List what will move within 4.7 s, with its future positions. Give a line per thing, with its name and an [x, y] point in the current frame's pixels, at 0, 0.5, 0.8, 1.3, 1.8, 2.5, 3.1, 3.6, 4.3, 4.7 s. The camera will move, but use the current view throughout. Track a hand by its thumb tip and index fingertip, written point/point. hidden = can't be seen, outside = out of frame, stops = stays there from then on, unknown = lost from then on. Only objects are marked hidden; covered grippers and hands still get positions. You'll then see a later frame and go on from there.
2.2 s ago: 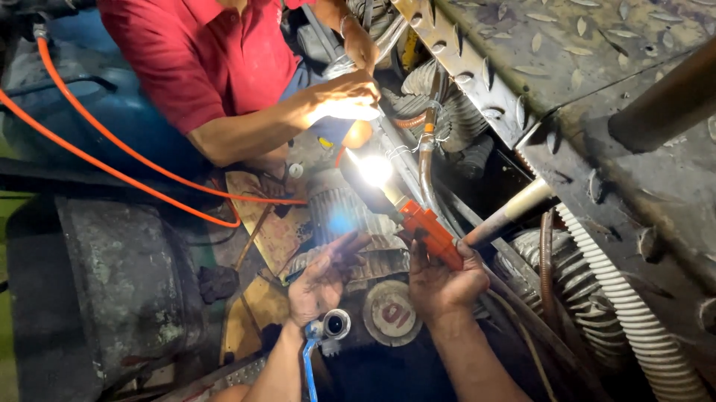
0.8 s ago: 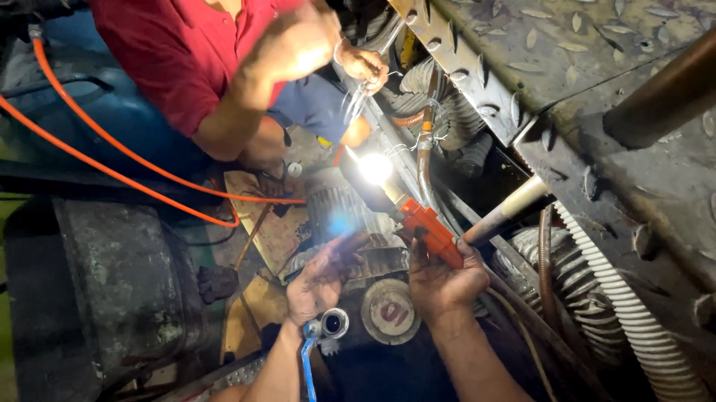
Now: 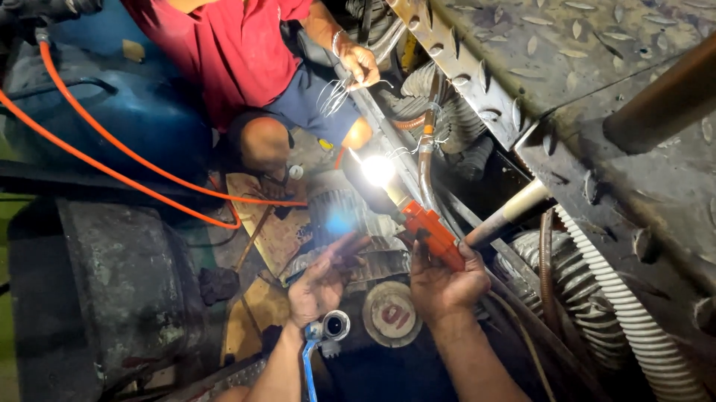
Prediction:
work lamp with orange handle: [412, 211] [414, 211] [413, 218] [403, 224] [381, 223] [406, 205] [401, 204] stops
left hand: [323, 266]/[354, 230] [324, 262]/[354, 234] [348, 250]/[362, 240] [393, 255]/[400, 248] [381, 247]/[385, 238] [364, 242]/[367, 231] [357, 252]/[362, 252] [359, 249]/[363, 256] [359, 248]/[359, 260] [359, 247]/[355, 263]
right hand: [467, 243]/[449, 237] [471, 245]/[452, 239] [469, 251]/[454, 244] [457, 253]/[439, 244] [442, 247]/[418, 241] [456, 233]/[440, 228] stops

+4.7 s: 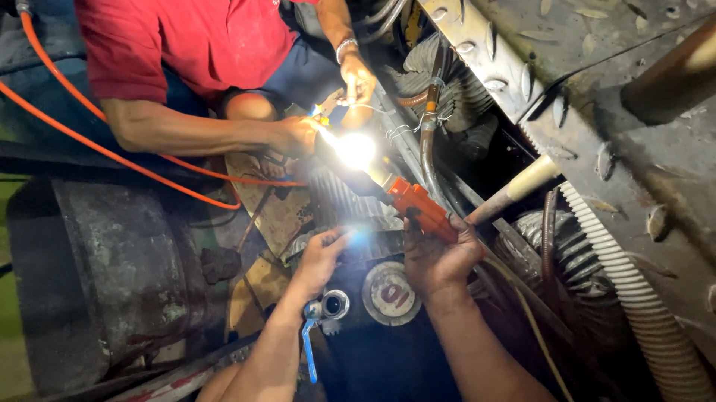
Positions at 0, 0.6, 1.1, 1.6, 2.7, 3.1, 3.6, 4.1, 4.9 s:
work lamp with orange handle: [398, 188] [398, 187] [398, 186] [399, 188] [403, 192] [411, 176] [413, 175] [418, 181] [403, 190]
left hand: [356, 232]/[352, 248] [355, 234]/[357, 245] [354, 234]/[359, 240] [352, 241]/[358, 242] [360, 236]/[361, 235] [363, 227]/[369, 229] [362, 229]/[368, 231] [369, 230]/[375, 231] [360, 240]/[363, 239]
right hand: [458, 218]/[443, 214] [456, 214]/[441, 212] [459, 216]/[442, 213] [458, 216]/[442, 210] [461, 217]/[447, 209] [455, 209]/[443, 181] [424, 207]/[447, 207] [467, 216]/[438, 184] [463, 226]/[447, 215]

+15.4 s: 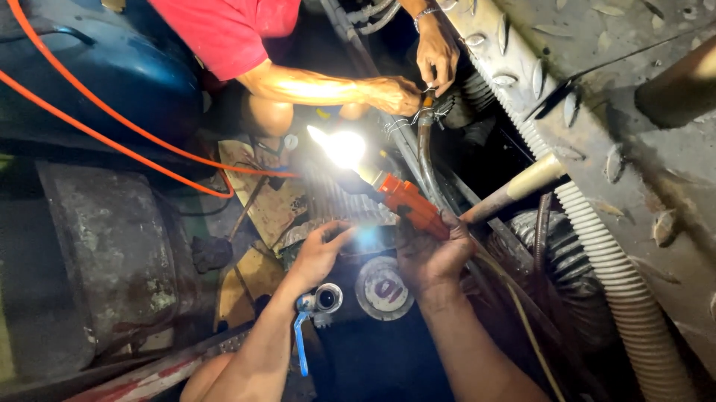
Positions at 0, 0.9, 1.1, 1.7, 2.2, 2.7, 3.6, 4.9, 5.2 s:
work lamp with orange handle: [389, 184] [390, 183] [393, 181] [414, 215] [422, 205] [380, 198] [366, 195] stops
left hand: [356, 231]/[359, 232] [357, 230]/[360, 229] [376, 219]/[379, 213] [388, 230]/[399, 224] [367, 236]/[380, 239] [388, 238]/[391, 226] [372, 223]/[390, 214] [387, 241]/[389, 228] [390, 247]/[385, 231]
right hand: [449, 211]/[430, 207] [451, 211]/[432, 205] [449, 213]/[430, 205] [458, 256]/[439, 234] [475, 238]/[461, 233] [449, 226]/[423, 227] [418, 285]/[420, 305] [446, 217]/[449, 180] [438, 210]/[444, 173]

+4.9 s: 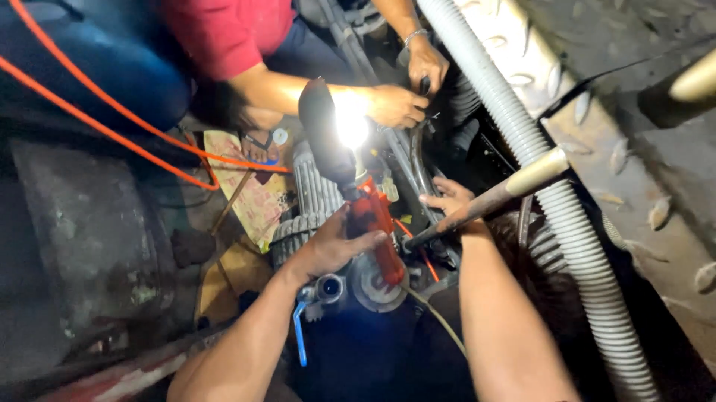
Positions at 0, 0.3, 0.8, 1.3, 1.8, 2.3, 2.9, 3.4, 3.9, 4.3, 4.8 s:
work lamp with orange handle: [361, 188] [362, 191] [371, 183] [367, 175] [359, 179] [358, 179] [359, 178] [362, 180] stops
left hand: [382, 235]/[384, 223] [384, 241]/[379, 225] [390, 228]/[390, 215] [371, 217]/[384, 206] [387, 245]/[382, 209] [382, 244]/[376, 210] [386, 244]/[381, 212] [386, 249]/[382, 210] [384, 251]/[384, 210] [386, 251]/[384, 212] [384, 250]/[381, 215]
right hand: [428, 219]/[432, 184] [421, 212]/[427, 177] [419, 194]/[429, 174] stops

